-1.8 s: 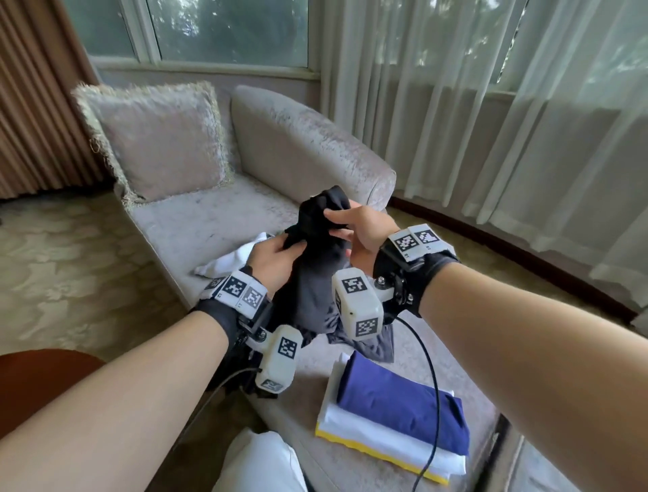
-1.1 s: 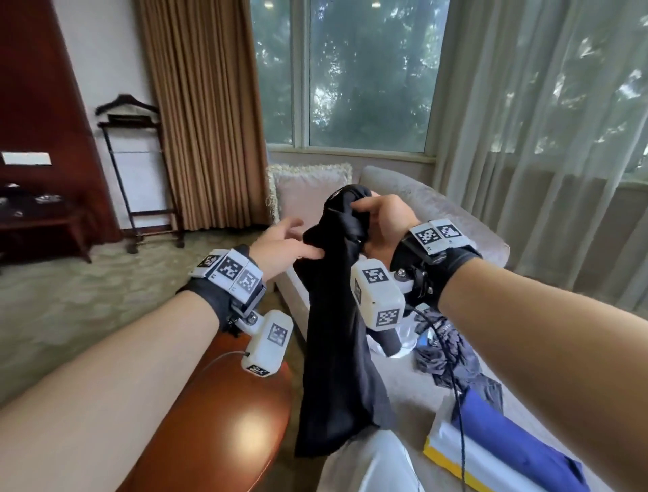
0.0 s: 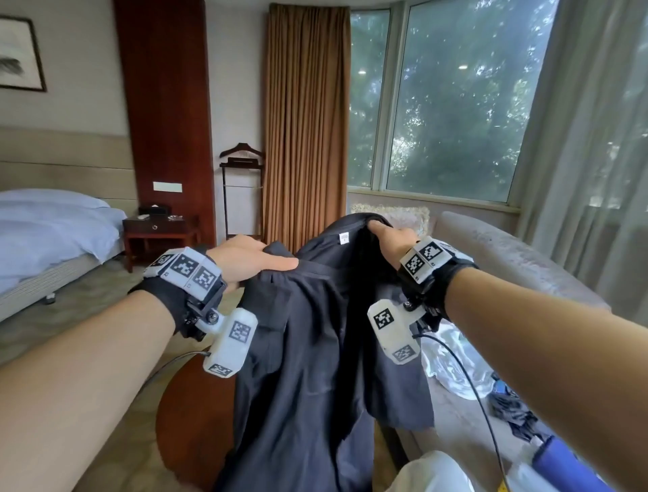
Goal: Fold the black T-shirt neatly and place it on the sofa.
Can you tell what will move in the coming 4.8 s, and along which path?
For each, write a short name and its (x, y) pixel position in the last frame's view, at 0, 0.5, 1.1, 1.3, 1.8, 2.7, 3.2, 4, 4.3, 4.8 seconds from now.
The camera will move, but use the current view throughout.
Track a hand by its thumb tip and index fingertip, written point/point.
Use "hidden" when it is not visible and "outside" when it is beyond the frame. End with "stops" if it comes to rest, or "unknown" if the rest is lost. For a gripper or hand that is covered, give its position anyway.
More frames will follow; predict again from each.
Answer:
black T-shirt: (319, 370) (333, 344) (324, 367) (297, 410) (260, 469) (256, 451) (264, 421) (267, 421) (276, 433) (295, 434)
left hand: (306, 264)/(283, 267) (264, 277)/(259, 266) (299, 268)/(290, 276) (270, 245)/(261, 254) (201, 333)/(179, 319) (205, 320)/(167, 348) (220, 335)/(197, 347) (250, 344)/(231, 347) (298, 377)/(281, 367) (313, 400)/(285, 363)
right hand: (370, 217)/(383, 239) (372, 212)/(381, 234) (359, 213)/(370, 236) (337, 257)/(358, 271) (350, 328)/(344, 313) (318, 316)/(343, 334) (315, 326)/(329, 339) (318, 337)/(334, 342) (345, 370)/(352, 372) (348, 356)/(352, 362)

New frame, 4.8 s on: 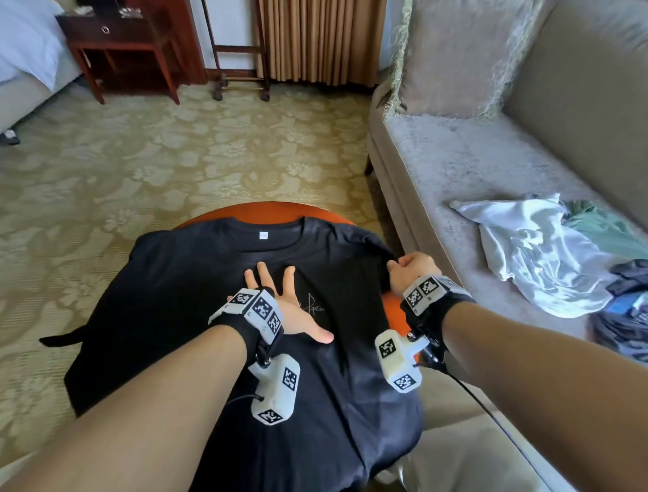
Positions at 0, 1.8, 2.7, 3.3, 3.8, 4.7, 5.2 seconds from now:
black T-shirt: (304, 375) (306, 372) (227, 395) (223, 393) (210, 413) (258, 388) (260, 380)
left hand: (332, 338)/(288, 267) (333, 340)/(288, 267) (107, 283)/(97, 286) (34, 301)/(44, 316) (81, 445)/(73, 447) (259, 399)/(217, 324) (243, 315)/(209, 289)
right hand: (391, 260)/(396, 268) (422, 269)/(435, 270) (152, 322)/(206, 267) (147, 349)/(201, 274) (153, 344)/(195, 283) (305, 408)/(346, 328) (382, 287)/(415, 286)

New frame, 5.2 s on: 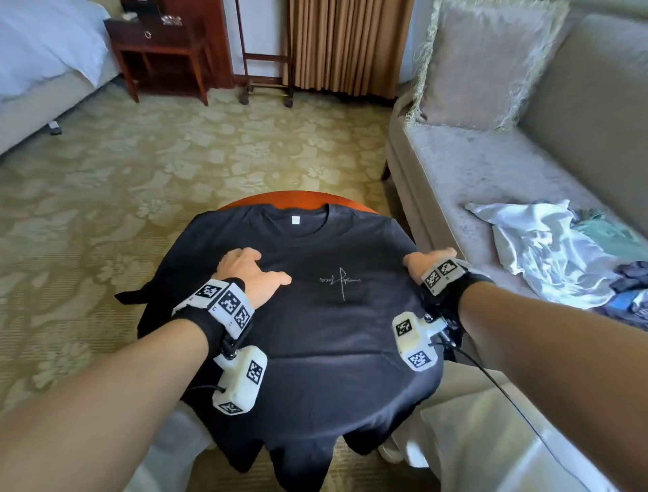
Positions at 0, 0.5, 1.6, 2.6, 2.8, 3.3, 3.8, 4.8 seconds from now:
black T-shirt: (299, 335) (305, 339) (319, 337) (316, 351) (304, 332) (293, 341) (281, 343) (294, 334)
left hand: (289, 276)/(257, 256) (394, 273)/(376, 243) (358, 243)/(355, 231) (318, 247)/(290, 231) (252, 252)/(210, 240) (145, 277)/(166, 283) (134, 254)/(140, 251) (223, 235)/(229, 232)
right hand: (408, 264)/(435, 267) (431, 278)/(439, 285) (383, 263)/(382, 242) (383, 296)/(391, 252) (320, 278)/(343, 240) (190, 290)/(231, 250) (188, 297)/(231, 254) (373, 234)/(392, 229)

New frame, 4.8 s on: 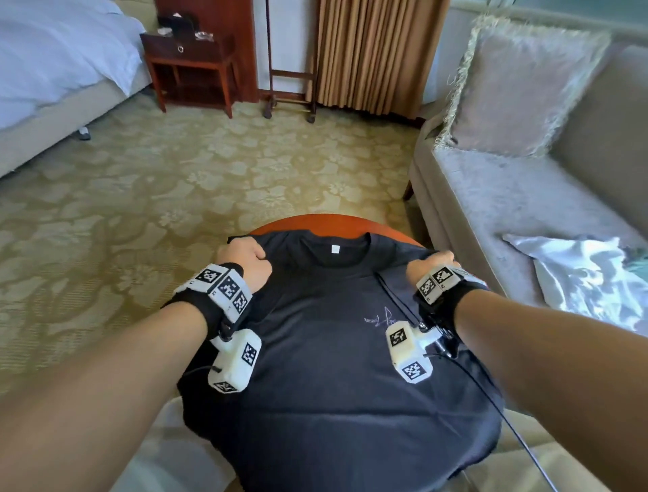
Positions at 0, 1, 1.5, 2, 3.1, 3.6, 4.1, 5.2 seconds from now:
black T-shirt: (334, 375) (334, 358) (339, 372) (347, 391) (341, 409) (345, 396) (344, 390) (324, 377)
left hand: (264, 262)/(270, 259) (245, 240)/(237, 233) unknown

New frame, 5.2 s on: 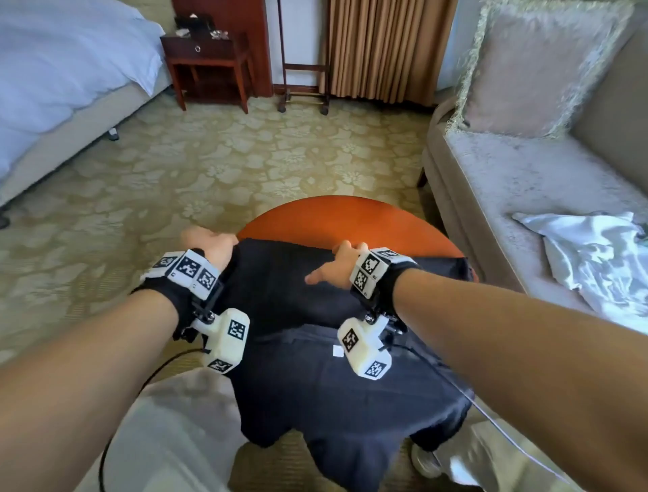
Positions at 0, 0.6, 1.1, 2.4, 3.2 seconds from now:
black T-shirt: (329, 335) (327, 344) (330, 356) (342, 336) (339, 322)
left hand: (235, 238)/(227, 245) (249, 239)/(242, 245) (244, 247)/(231, 237) (281, 283)/(257, 248) (320, 319)/(284, 263)
right hand: (301, 277)/(340, 252) (243, 325)/(285, 263) (235, 336)/(280, 264) (383, 286)/(433, 257) (370, 314)/(397, 267)

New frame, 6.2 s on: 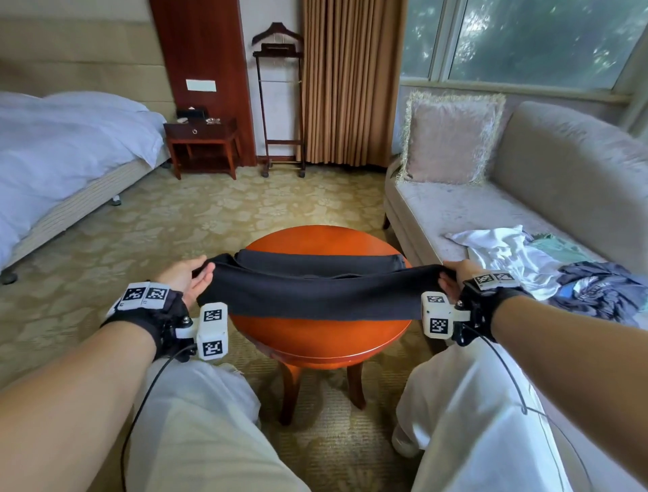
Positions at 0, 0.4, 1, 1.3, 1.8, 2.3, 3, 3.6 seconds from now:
black T-shirt: (324, 289) (317, 281) (316, 280) (318, 290) (320, 277) (317, 277) (309, 293) (328, 293)
left hand: (206, 260)/(211, 259) (219, 258)/(224, 250) (227, 245)/(217, 250) (231, 251)/(222, 261) (295, 273)/(292, 259) (307, 305)/(292, 279) (287, 319)/(261, 300) (310, 331)/(265, 315)
right hand: (446, 264)/(445, 268) (431, 245)/(436, 252) (409, 250)/(417, 248) (404, 258)/(412, 269) (354, 271)/(380, 267) (338, 289)/(363, 259) (319, 317)/(336, 275) (355, 312)/(409, 302)

